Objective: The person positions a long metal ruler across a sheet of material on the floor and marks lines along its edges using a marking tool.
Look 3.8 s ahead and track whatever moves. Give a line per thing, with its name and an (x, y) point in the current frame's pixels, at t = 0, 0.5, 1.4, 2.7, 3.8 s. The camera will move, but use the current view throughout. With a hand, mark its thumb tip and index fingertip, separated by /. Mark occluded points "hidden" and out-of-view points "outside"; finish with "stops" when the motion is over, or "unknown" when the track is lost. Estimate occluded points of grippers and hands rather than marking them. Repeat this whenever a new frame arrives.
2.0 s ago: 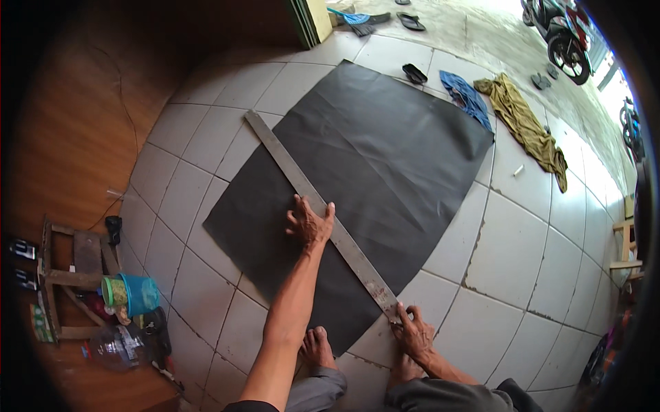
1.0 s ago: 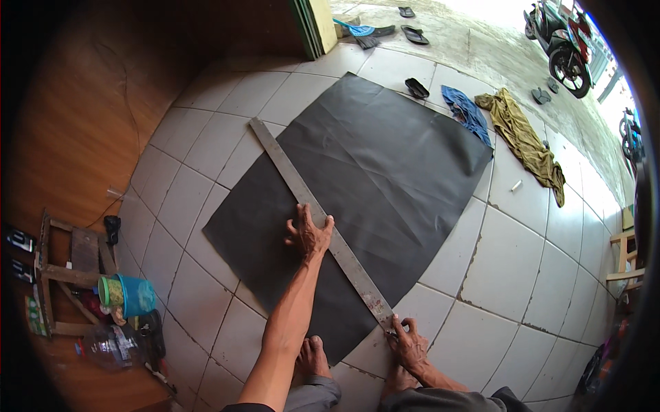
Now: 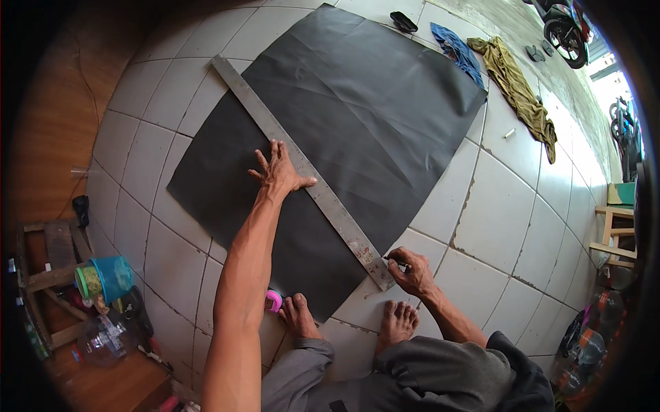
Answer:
long metal ruler: (302, 168) (299, 161) (294, 158) (295, 159) (293, 139)
small dark marking pen: (396, 263) (329, 179) (363, 229) (395, 271) (231, 84)
left hand: (313, 184)/(279, 143) (320, 188)/(283, 148) (316, 188)/(280, 147) (318, 185)/(284, 145) (315, 168)/(294, 145)
right hand: (391, 261)/(392, 256) (327, 181)/(335, 178) (361, 233)/(360, 225) (389, 266)/(393, 263) (234, 90)/(237, 88)

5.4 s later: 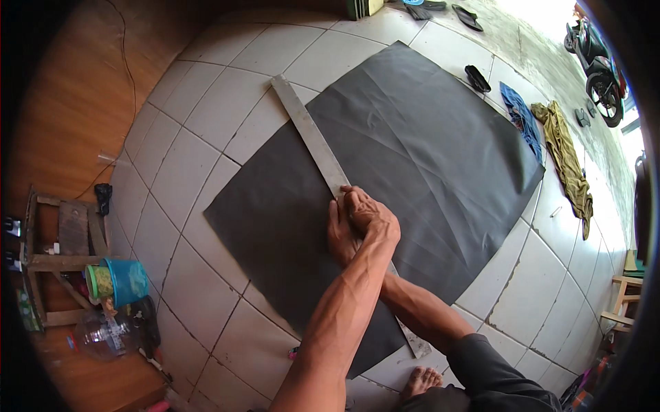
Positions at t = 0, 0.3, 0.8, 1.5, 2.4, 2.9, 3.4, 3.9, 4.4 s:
long metal ruler: (353, 213) (347, 216) (354, 215) (345, 221) (364, 221) (389, 206) (359, 202) (359, 203) (355, 198)
small dark marking pen: hidden hidden hidden hidden (441, 314) (446, 319) (426, 304) stops
left hand: (367, 232)/(352, 209) (366, 228)/(351, 211) (362, 237)/(353, 213) (356, 238)/(348, 209) (335, 268)/(314, 247) (327, 270)/(307, 249) (352, 209)/(338, 185) (362, 215)/(347, 190) (360, 211)/(343, 186)
right hand: (336, 229)/(328, 207) (333, 219)/(323, 200) (399, 352)/(399, 335) (345, 264)/(345, 243) (428, 327)/(431, 323) (420, 335)/(438, 316) (400, 330)/(418, 304) (400, 324)/(413, 305) (401, 329)/(418, 302)

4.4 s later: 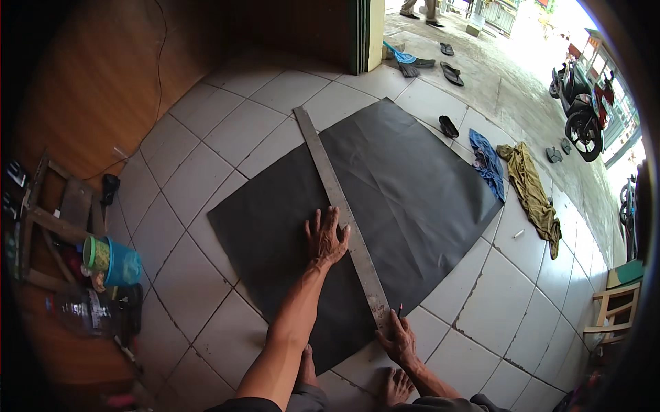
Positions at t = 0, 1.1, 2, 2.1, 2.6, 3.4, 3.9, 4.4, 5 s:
small dark marking pen: (400, 312) (401, 315) (405, 315) (404, 315) (401, 316) (399, 314) (405, 285) (327, 149) (365, 236)
right hand: (378, 335)/(393, 311) (378, 337)/(393, 313) (383, 333)/(399, 315) (383, 333)/(398, 315) (383, 332)/(397, 315) (382, 331)/(396, 315) (387, 300)/(396, 282) (327, 149)/(329, 149) (364, 241)/(368, 239)

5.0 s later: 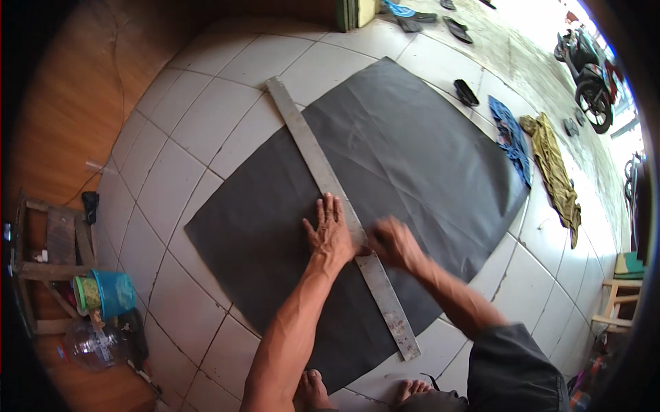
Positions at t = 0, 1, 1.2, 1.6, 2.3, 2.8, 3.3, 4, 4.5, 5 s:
long metal ruler: (346, 214) (344, 203) (343, 210) (345, 220) (381, 210) (381, 215) (374, 217) (368, 216) (375, 223) (375, 227)
small dark marking pen: (373, 237) (310, 107) (360, 207) (412, 334) hidden hidden hidden hidden hidden hidden
left hand: (370, 252)/(336, 197) (374, 257)/(338, 199) (369, 254)/(333, 199) (360, 249)/(325, 203) (384, 251)/(376, 225) (378, 261)/(367, 233) (400, 243)/(375, 212) unknown
right hand: (372, 243)/(377, 239) (304, 111)/(311, 115) (353, 209)/(360, 208) (405, 344)/(407, 332) (412, 342)/(423, 323) (414, 350)/(426, 326) (416, 357)/(424, 331) stops

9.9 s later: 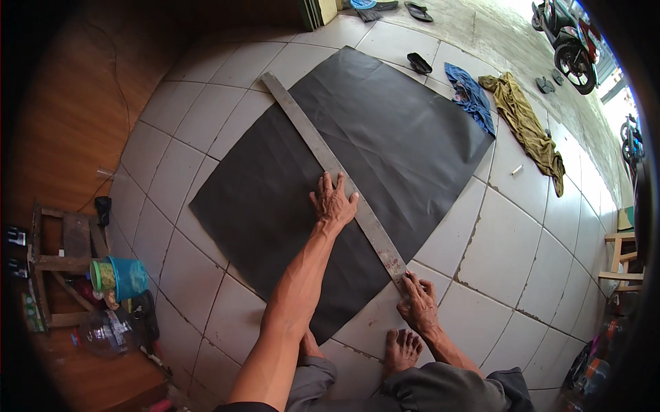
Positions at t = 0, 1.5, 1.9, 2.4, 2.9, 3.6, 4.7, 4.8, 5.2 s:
long metal ruler: (339, 178) (335, 162) (335, 175) (334, 174) (330, 161) (340, 186) (389, 157) (377, 163) (337, 181)
small dark marking pen: hidden (296, 87) (381, 216) (354, 170) (293, 85) (416, 277) (438, 288) (429, 289) (403, 282)
left hand: (356, 195)/(340, 173) (360, 206)/(329, 157) (353, 205)/(321, 154) (351, 208)/(319, 157) (356, 209)/(326, 160) (343, 204)/(315, 169) (308, 271)/(297, 253) (307, 267)/(296, 254) (323, 233)/(309, 219)
right hand: (403, 306)/(406, 277) (292, 91)/(294, 90) (379, 218)/(382, 215) (349, 178)/(359, 180) (290, 92)/(296, 95) (404, 289)/(409, 276) (420, 276)/(428, 277) (409, 282)/(421, 280) (382, 296)/(400, 276)

